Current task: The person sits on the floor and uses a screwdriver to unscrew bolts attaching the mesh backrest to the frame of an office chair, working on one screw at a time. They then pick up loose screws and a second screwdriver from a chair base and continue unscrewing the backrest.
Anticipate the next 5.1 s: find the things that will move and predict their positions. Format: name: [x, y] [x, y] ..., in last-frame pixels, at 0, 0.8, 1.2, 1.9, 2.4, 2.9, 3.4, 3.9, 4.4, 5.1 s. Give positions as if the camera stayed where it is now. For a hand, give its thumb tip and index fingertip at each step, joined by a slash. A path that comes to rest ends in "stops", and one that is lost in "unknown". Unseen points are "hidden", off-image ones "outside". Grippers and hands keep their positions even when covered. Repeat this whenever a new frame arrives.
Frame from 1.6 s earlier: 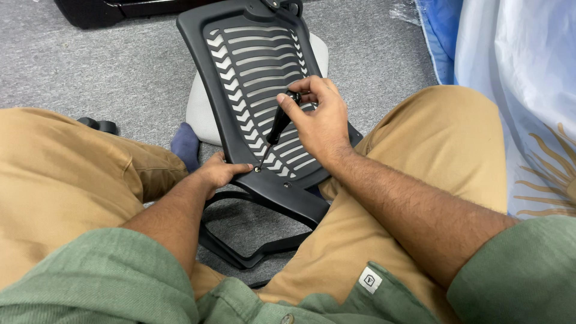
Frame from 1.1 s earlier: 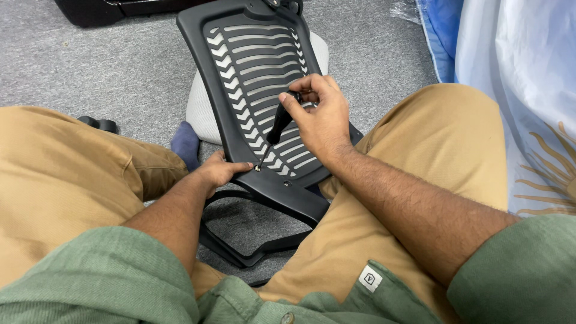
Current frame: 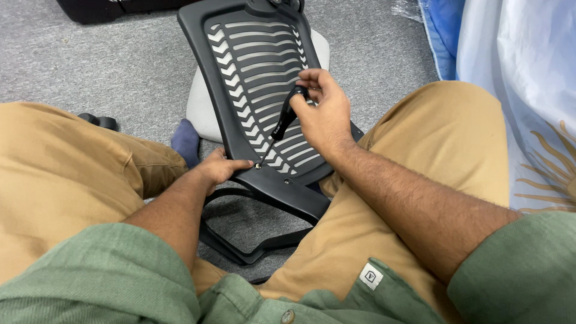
left hand: [252, 164]/[232, 155] [251, 165]/[231, 156] [251, 163]/[235, 156] [254, 161]/[231, 155] [241, 153]/[220, 144] [253, 173]/[252, 163] [253, 173]/[251, 166] [251, 178]/[252, 166] stops
right hand: [295, 93]/[300, 74] [294, 94]/[295, 73] [277, 96]/[292, 79] [282, 99]/[286, 82] [289, 102]/[295, 75] [279, 99]/[285, 74] [281, 102]/[284, 84] [278, 108]/[282, 96] [284, 106]/[285, 94] [279, 101]/[278, 91]

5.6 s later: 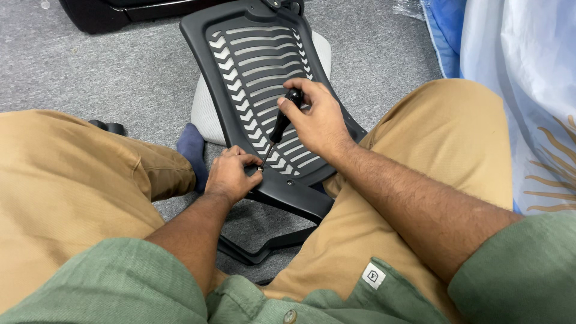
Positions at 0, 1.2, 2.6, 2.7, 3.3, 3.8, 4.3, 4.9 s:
black-handled screwdriver: [281, 124] [287, 129] [289, 120] [291, 123] [288, 117] [291, 121] [287, 119] [298, 114]
left hand: [258, 175]/[259, 165] [269, 165]/[265, 159] [271, 164]/[264, 158] [272, 166]/[266, 159] [271, 163]/[272, 154] [271, 166]/[270, 158] [272, 165]/[266, 158] [266, 172]/[265, 161]
right hand: [284, 103]/[288, 88] [289, 98]/[291, 89] [294, 87]/[291, 77] [295, 92]/[295, 76] [298, 87]/[307, 79] [292, 88]/[306, 80] [288, 82]/[292, 83] [301, 86]/[313, 75]

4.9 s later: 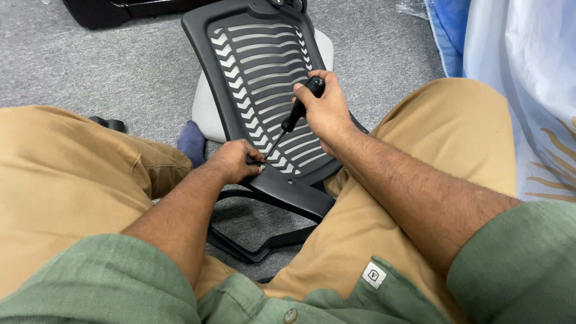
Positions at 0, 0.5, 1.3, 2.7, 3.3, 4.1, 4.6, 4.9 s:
black-handled screwdriver: [295, 114] [302, 111] [314, 152] [318, 158] [277, 161] [49, 218] outside outside
small silver screw: [262, 167] hidden hidden hidden [229, 146] [32, 247] outside outside
left hand: [263, 172]/[262, 161] [266, 162]/[263, 158] [274, 161]/[273, 153] [264, 155]/[263, 149] [231, 148]/[230, 144] [17, 254]/[28, 229] outside outside
right hand: [298, 86]/[309, 75] [306, 77]/[317, 70] [285, 117]/[296, 116] [280, 133]/[287, 129] [230, 146]/[230, 139] [21, 260]/[36, 242] outside outside

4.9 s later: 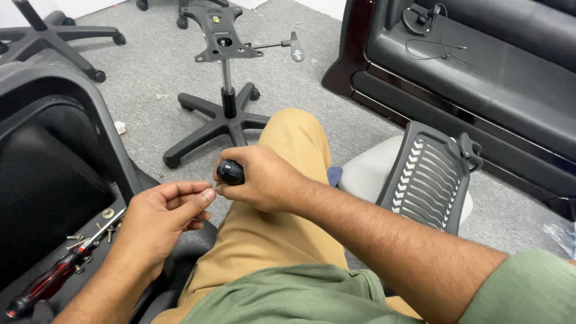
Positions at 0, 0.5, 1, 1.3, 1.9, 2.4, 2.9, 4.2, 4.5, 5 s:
black-handled screwdriver: [230, 172] [183, 189] [159, 201] [163, 202] [201, 152] [416, 175] [489, 237] [478, 237] [469, 239] [462, 233]
small silver screw: [214, 187] [175, 210] [128, 237] [93, 254] hidden hidden hidden hidden hidden hidden
small silver screw: [420, 254] [420, 254] [420, 254] [420, 254] [420, 254] [420, 254] [420, 254] [432, 248] [427, 249] [419, 237]
black slatted chair backrest with armrest: [427, 186] [427, 186] [427, 186] [427, 186] [427, 186] [427, 186] [427, 186] [441, 186] [431, 183] [430, 180]
left hand: [208, 195]/[211, 191] [168, 217]/[172, 212] [121, 246]/[121, 240] [98, 260]/[91, 258] [116, 224]/[114, 224] [323, 177]/[321, 183] [447, 232]/[433, 241] [398, 246]/[385, 258] [395, 243]/[384, 248] [392, 230]/[377, 239]
right hand: [222, 193]/[227, 179] [180, 209]/[179, 185] [163, 226]/[152, 195] [166, 225]/[156, 191] [186, 177]/[194, 152] [380, 130]/[384, 134] [500, 204]/[491, 209] [491, 220]/[488, 227] [481, 221]/[478, 230] [473, 221]/[477, 233]

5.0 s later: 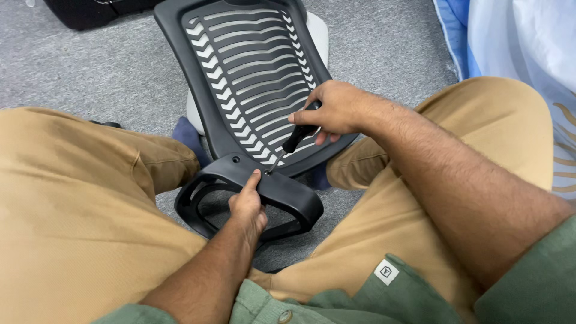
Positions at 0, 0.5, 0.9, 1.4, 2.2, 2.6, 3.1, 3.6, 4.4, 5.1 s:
black-handled screwdriver: [296, 136] [280, 139] [275, 136] [273, 143] [278, 150] [279, 153] [280, 148] [281, 146] [284, 144] [274, 148]
small silver screw: [268, 173] [262, 177] [253, 173] [259, 178] [261, 179] [260, 178] stops
left hand: [257, 170]/[259, 181] [210, 176]/[236, 180] [188, 167]/[226, 167] [194, 171]/[234, 168] [239, 166]/[245, 180] [238, 165]/[245, 179] [238, 165]/[243, 180] [237, 162]/[244, 178] [222, 157]/[241, 173] [222, 155]/[239, 173]
right hand: [293, 120]/[310, 120] [276, 135]/[287, 128] [277, 135]/[278, 122] [267, 139]/[273, 127] [274, 144]/[293, 135] [278, 147]/[289, 139] [289, 156]/[278, 140] [268, 133]/[305, 145] [281, 140]/[311, 135] [285, 157]/[275, 139]

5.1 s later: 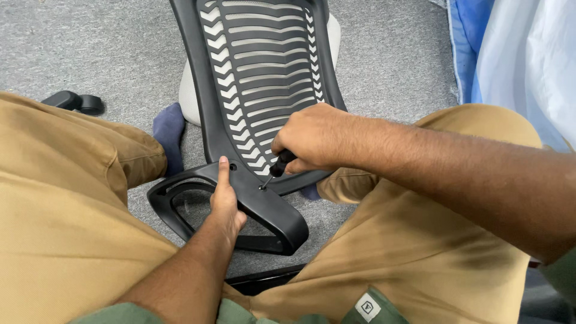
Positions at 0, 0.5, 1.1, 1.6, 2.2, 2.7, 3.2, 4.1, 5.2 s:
black-handled screwdriver: [282, 163] [300, 158] [293, 165] [294, 163] [292, 159] [300, 178] [303, 143] [296, 150] [291, 151]
small silver screw: [262, 187] [264, 188] [262, 182] [262, 181] [265, 183] [260, 182] [262, 171] [260, 164] [263, 166]
left hand: [223, 157]/[237, 176] [223, 157]/[238, 176] [223, 154]/[242, 172] [226, 155]/[242, 175] [226, 156]/[241, 176] [211, 160]/[240, 176] [213, 151]/[240, 170] [217, 148]/[233, 180] [223, 148]/[240, 176]
right hand: [292, 176]/[284, 154] [288, 152]/[316, 163] [296, 166]/[312, 155] [303, 172]/[305, 159] [289, 142]/[310, 137] [293, 196]/[320, 195] [301, 135]/[313, 144] [294, 146]/[314, 155] [294, 155]/[313, 150]

